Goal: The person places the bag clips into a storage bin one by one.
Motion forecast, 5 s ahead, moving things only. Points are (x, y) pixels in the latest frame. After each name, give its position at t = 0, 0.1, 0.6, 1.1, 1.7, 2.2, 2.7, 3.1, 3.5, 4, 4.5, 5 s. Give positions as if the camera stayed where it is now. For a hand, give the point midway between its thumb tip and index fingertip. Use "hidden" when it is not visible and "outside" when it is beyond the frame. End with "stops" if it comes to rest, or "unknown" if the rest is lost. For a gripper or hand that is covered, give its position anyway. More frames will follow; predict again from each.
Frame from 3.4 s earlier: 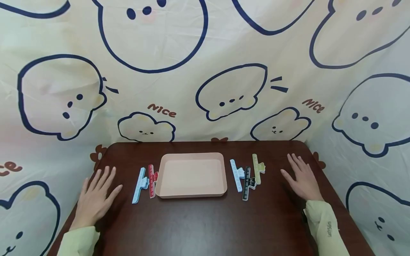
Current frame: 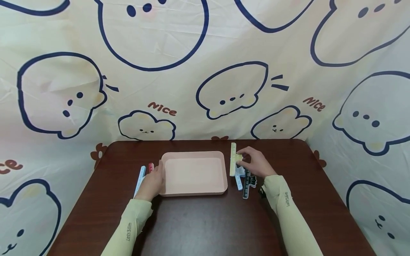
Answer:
pale yellow-green bag clip: (234, 159) (230, 159) (214, 161) (205, 162) (197, 167) (193, 172) (189, 173) (187, 174) (183, 174) (177, 174) (172, 174) (169, 175)
right hand: (233, 158) (230, 159) (212, 160) (203, 161) (195, 167) (191, 171) (187, 173) (185, 174) (180, 174) (175, 174) (169, 174) (167, 174)

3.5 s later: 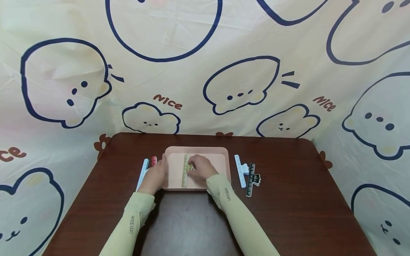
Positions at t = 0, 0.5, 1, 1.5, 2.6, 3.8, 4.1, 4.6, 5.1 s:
pale yellow-green bag clip: (186, 169) (180, 169) (175, 169) (172, 170) stops
right hand: (184, 169) (178, 169) (172, 169) (171, 169) (174, 163) (234, 160) (247, 166) (253, 175) (251, 178)

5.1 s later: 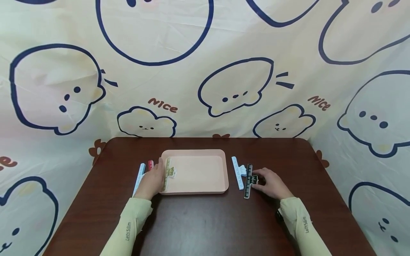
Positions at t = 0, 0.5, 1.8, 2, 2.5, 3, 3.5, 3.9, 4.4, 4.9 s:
black bag clip with white lettering: (249, 181) (250, 181) (250, 173) (248, 172) (243, 169) (235, 167) (225, 164) (216, 163) (204, 164) (197, 167)
right hand: (249, 180) (249, 181) (250, 173) (248, 172) (242, 169) (234, 167) (224, 164) (215, 163) (202, 164) (195, 167)

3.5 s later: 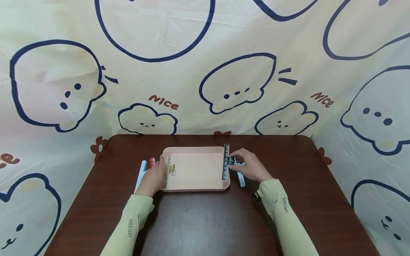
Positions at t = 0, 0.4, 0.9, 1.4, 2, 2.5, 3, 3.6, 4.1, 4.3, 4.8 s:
black bag clip with white lettering: (227, 162) (218, 161) (205, 162) (199, 165) (194, 169) (193, 170) (192, 171) (190, 170) (187, 171) (186, 170) (183, 170)
right hand: (225, 162) (216, 161) (203, 161) (196, 165) (192, 169) (191, 171) (190, 171) (188, 170) (185, 170) (184, 170) (181, 169)

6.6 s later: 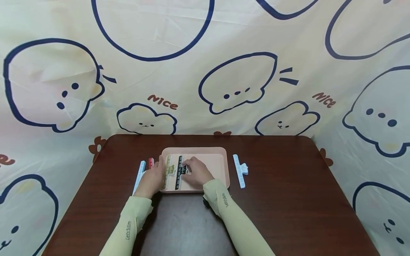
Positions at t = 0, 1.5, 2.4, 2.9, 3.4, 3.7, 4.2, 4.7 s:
light blue bag clip: (240, 171) (240, 171) (240, 171) (240, 170) (236, 164) (230, 163) (219, 164) (209, 168)
right hand: (178, 170) (238, 166) (239, 169) (240, 169) (236, 164) (230, 163) (218, 164) (207, 168)

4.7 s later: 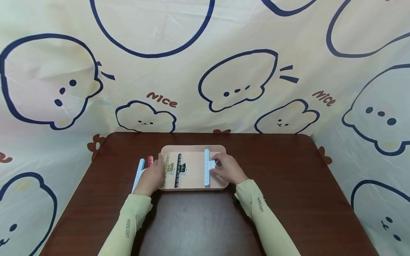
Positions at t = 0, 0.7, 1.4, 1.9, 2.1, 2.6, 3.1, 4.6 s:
light blue bag clip: (208, 166) (200, 169) (196, 170) (193, 170) stops
right hand: (207, 167) (198, 170) (194, 171) (192, 170) (191, 170) (191, 169) (190, 168) (221, 157)

